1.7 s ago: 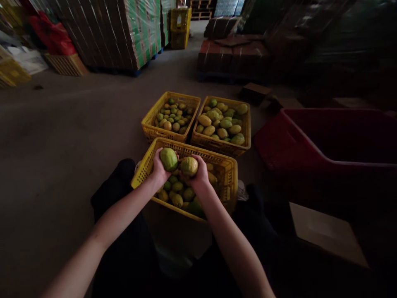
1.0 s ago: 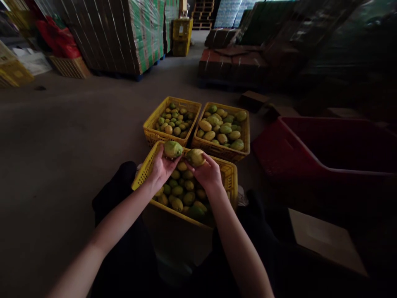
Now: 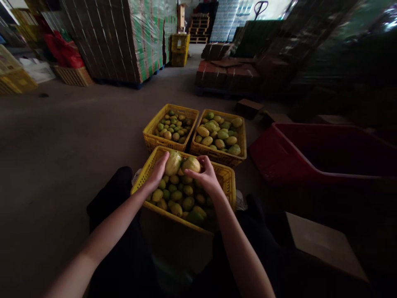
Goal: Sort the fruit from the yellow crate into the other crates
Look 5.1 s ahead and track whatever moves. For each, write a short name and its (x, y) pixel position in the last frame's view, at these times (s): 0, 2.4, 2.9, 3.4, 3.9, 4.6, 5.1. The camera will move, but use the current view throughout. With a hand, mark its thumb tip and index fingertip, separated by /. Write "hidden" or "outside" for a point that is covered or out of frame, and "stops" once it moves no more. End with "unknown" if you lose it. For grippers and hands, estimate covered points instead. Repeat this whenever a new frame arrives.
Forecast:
green-yellow citrus fruit: (173, 163) hidden (173, 172) (170, 166) (168, 162) (165, 157) (165, 157)
green-yellow citrus fruit: (191, 166) (190, 176) (194, 176) (194, 176) (192, 168) (198, 166) (194, 168)
right hand: (185, 171)/(196, 162) (196, 166)/(191, 168) (195, 166)/(192, 166) (195, 165)/(192, 165) (197, 161)/(194, 161) (204, 156)/(198, 158) (201, 156)/(195, 160)

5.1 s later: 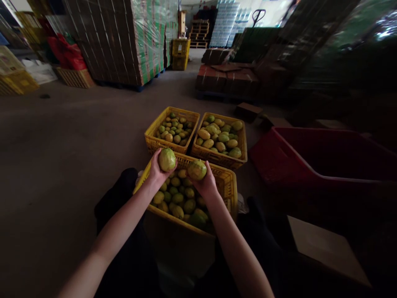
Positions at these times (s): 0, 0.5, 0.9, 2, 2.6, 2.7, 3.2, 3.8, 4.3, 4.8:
green-yellow citrus fruit: (167, 160) (173, 163) (173, 171) (179, 177) (179, 176) (179, 177) (178, 176) (176, 176) (174, 174) (177, 170)
green-yellow citrus fruit: (197, 171) (200, 171) (199, 176) (194, 180) (194, 180) (193, 180) (193, 180) (191, 181) (191, 179) (196, 172)
left hand: (160, 149)/(167, 149) (164, 154)/(175, 152) (171, 158)/(179, 156) (181, 164)/(186, 172) (181, 164)/(186, 172) (181, 164)/(186, 172) (180, 164)/(186, 172) (178, 163)/(183, 170) (171, 162)/(178, 163) (169, 163)/(175, 161)
right hand: (203, 159)/(198, 163) (205, 159)/(201, 162) (204, 162)/(199, 166) (199, 170)/(191, 173) (199, 170)/(192, 174) (199, 170)/(192, 174) (199, 170)/(191, 174) (193, 171)/(189, 173) (195, 168)/(189, 170) (203, 167)/(199, 167)

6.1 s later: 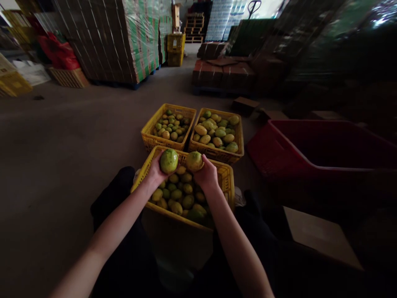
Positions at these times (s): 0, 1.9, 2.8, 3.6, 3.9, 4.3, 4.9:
green-yellow citrus fruit: (169, 161) (173, 168) (174, 174) (174, 175) (172, 171) (167, 161) (165, 159)
green-yellow citrus fruit: (194, 161) hidden (191, 177) (192, 178) (190, 174) (189, 167) (185, 162)
left hand: (163, 151)/(171, 151) (169, 154)/(175, 158) (171, 160)/(180, 166) (170, 161)/(181, 168) (169, 157)/(177, 160) (162, 151)/(167, 153) (160, 151)/(168, 145)

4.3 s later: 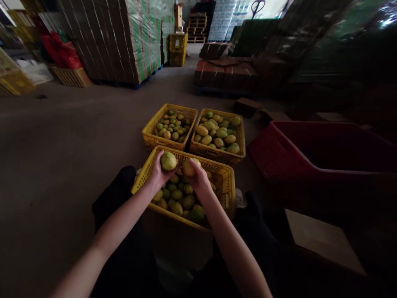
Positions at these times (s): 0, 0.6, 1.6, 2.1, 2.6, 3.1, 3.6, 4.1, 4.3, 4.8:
green-yellow citrus fruit: (168, 161) (166, 159) (167, 164) (165, 163) (165, 164) (163, 159) (171, 165) (173, 172) (172, 172) (177, 170)
green-yellow citrus fruit: (190, 167) (187, 163) (197, 163) (199, 167) (197, 168) (192, 164) (195, 171) (194, 179) (194, 181) (197, 179)
left hand: (163, 151)/(168, 153) (162, 151)/(169, 146) (163, 154)/(167, 153) (161, 156)/(167, 153) (161, 157)/(166, 154) (157, 149)/(165, 149) (170, 150)/(176, 153) (170, 157)/(180, 152) (168, 157)/(181, 156) (175, 156)/(185, 154)
right hand: (188, 159)/(190, 160) (192, 159)/(192, 154) (202, 156)/(200, 157) (201, 157)/(197, 160) (199, 159)/(196, 162) (195, 159)/(195, 157) (196, 163)/(192, 161) (189, 174)/(187, 171) stops

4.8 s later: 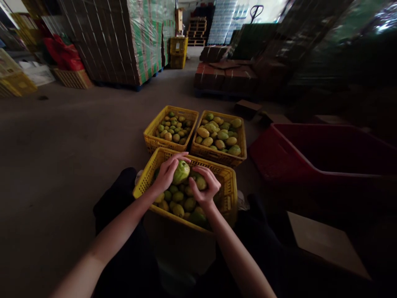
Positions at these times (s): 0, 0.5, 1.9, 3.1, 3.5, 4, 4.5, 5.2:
green-yellow citrus fruit: (181, 172) (177, 177) (171, 165) hidden (169, 160) (174, 162) (170, 166) (180, 176)
green-yellow citrus fruit: (200, 181) (198, 186) (195, 171) (193, 167) (194, 168) (196, 166) (198, 175) (195, 179)
left hand: (178, 158)/(188, 157) (173, 162)/(185, 169) (163, 156)/(170, 157) unknown
right hand: (190, 179)/(191, 172) (191, 183)/(190, 175) (197, 164)/(196, 165) (199, 162)/(197, 162) (197, 161)/(192, 161) (201, 159)/(198, 160) (203, 161)/(195, 164) (203, 169)/(194, 171)

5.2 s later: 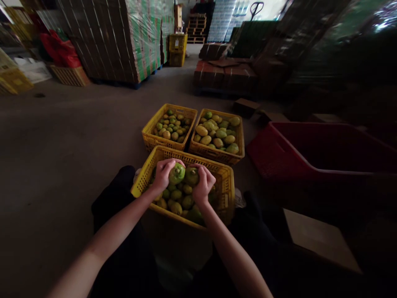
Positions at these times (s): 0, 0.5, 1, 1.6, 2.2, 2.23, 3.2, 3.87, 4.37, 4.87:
green-yellow citrus fruit: (177, 173) (177, 173) (177, 173) (176, 173) (175, 172) (175, 172) hidden (167, 156) (165, 159) (162, 159)
green-yellow citrus fruit: (192, 176) (192, 177) (192, 177) (191, 176) (190, 176) (189, 176) (190, 170) (193, 167) (194, 166) (190, 171)
right hand: (200, 167)/(191, 168) (200, 167)/(190, 169) (199, 168)/(190, 170) (199, 167)/(189, 169) (196, 167)/(190, 171) (196, 167)/(189, 171) (196, 162)/(190, 162) (196, 157)/(192, 160) (197, 157)/(193, 159) (195, 169)/(192, 161)

